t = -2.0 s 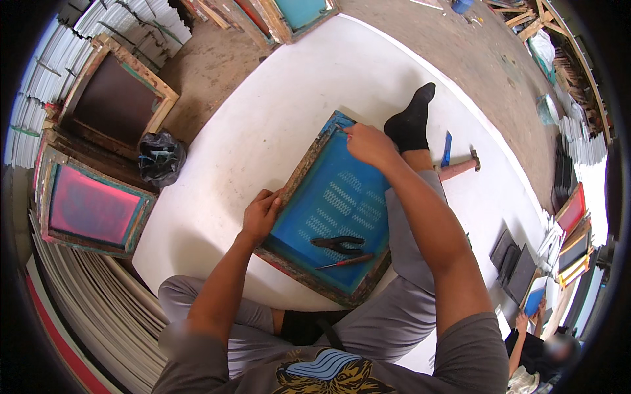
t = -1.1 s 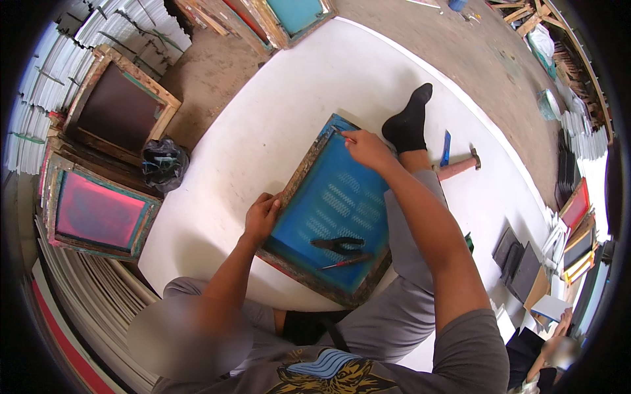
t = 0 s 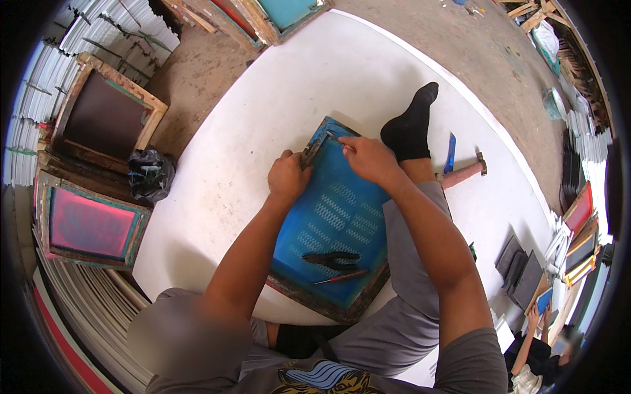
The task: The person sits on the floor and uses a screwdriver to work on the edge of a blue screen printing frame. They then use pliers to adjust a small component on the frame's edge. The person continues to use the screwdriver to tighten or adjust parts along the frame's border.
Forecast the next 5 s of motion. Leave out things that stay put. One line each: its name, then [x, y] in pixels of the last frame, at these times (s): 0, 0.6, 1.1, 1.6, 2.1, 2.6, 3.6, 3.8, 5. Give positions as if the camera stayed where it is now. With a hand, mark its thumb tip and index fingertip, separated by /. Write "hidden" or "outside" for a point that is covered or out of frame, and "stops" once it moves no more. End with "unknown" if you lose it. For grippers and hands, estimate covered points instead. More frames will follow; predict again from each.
screwdriver with thick red handle: [340, 142] [327, 132] [341, 141] [334, 138] [341, 140] [348, 147] [345, 141] [344, 141] [346, 150]

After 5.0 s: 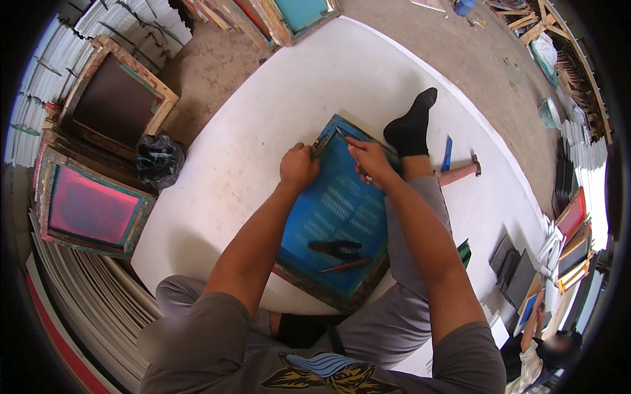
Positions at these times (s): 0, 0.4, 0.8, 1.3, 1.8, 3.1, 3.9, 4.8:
screwdriver with thick red handle: [351, 147] [349, 139] [349, 137] [345, 130] [347, 133] [350, 138] stops
right hand: [350, 147]/[346, 140] [354, 146]/[350, 138] [356, 142]/[353, 134] [355, 138]/[351, 134] [357, 136]/[351, 129] [351, 143]/[348, 135] [358, 147]/[356, 137] [352, 146]/[349, 140]

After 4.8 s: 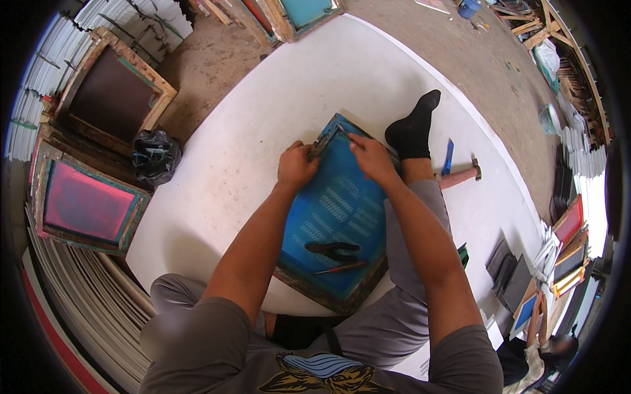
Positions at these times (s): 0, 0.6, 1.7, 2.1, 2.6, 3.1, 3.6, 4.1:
screwdriver with thick red handle: [351, 140] [350, 138] [346, 134] [355, 149] [345, 206] [325, 238] stops
black pliers: [331, 249] [331, 249] [331, 249] [331, 249] [331, 249] [325, 245] [321, 241] [254, 282]
left hand: [317, 159]/[314, 152] [318, 159]/[313, 152] [317, 160]/[313, 149] [319, 159]/[314, 148] [266, 219]/[263, 211] [253, 238]/[250, 227] [251, 241]/[249, 230] [255, 242]/[259, 243]
right hand: [354, 147]/[351, 140] [353, 149]/[352, 137] [352, 142]/[349, 134] [354, 152]/[357, 140] [349, 201]/[356, 194] [340, 240]/[343, 226] [328, 241]/[340, 227] [261, 259]/[261, 257]

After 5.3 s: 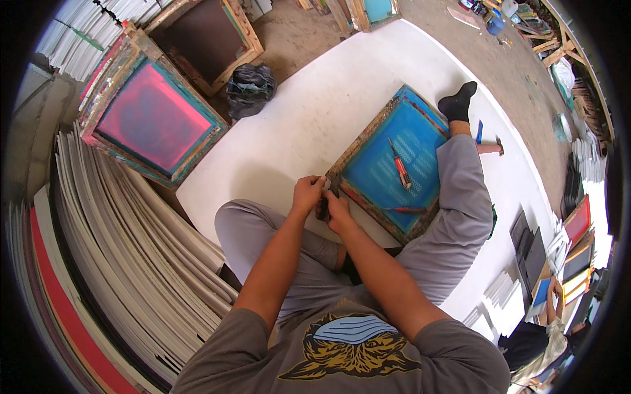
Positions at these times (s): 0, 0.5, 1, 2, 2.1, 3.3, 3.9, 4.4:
black pliers: [327, 198] [327, 198] [327, 202] [329, 200] [329, 200] [328, 198] [346, 197] [360, 178]
left hand: [325, 178]/[323, 181] [321, 177]/[320, 182] [320, 172]/[324, 177] [316, 170]/[319, 174] [316, 169]/[320, 174] [319, 171]/[323, 177] [313, 167]/[316, 171] [319, 168]/[323, 175]
right hand: [323, 191]/[319, 195] [321, 193]/[322, 197] [321, 199]/[319, 209] [336, 181]/[316, 187] [335, 181]/[316, 187] [318, 200]/[320, 204] [340, 185]/[335, 194] [354, 185]/[368, 189]

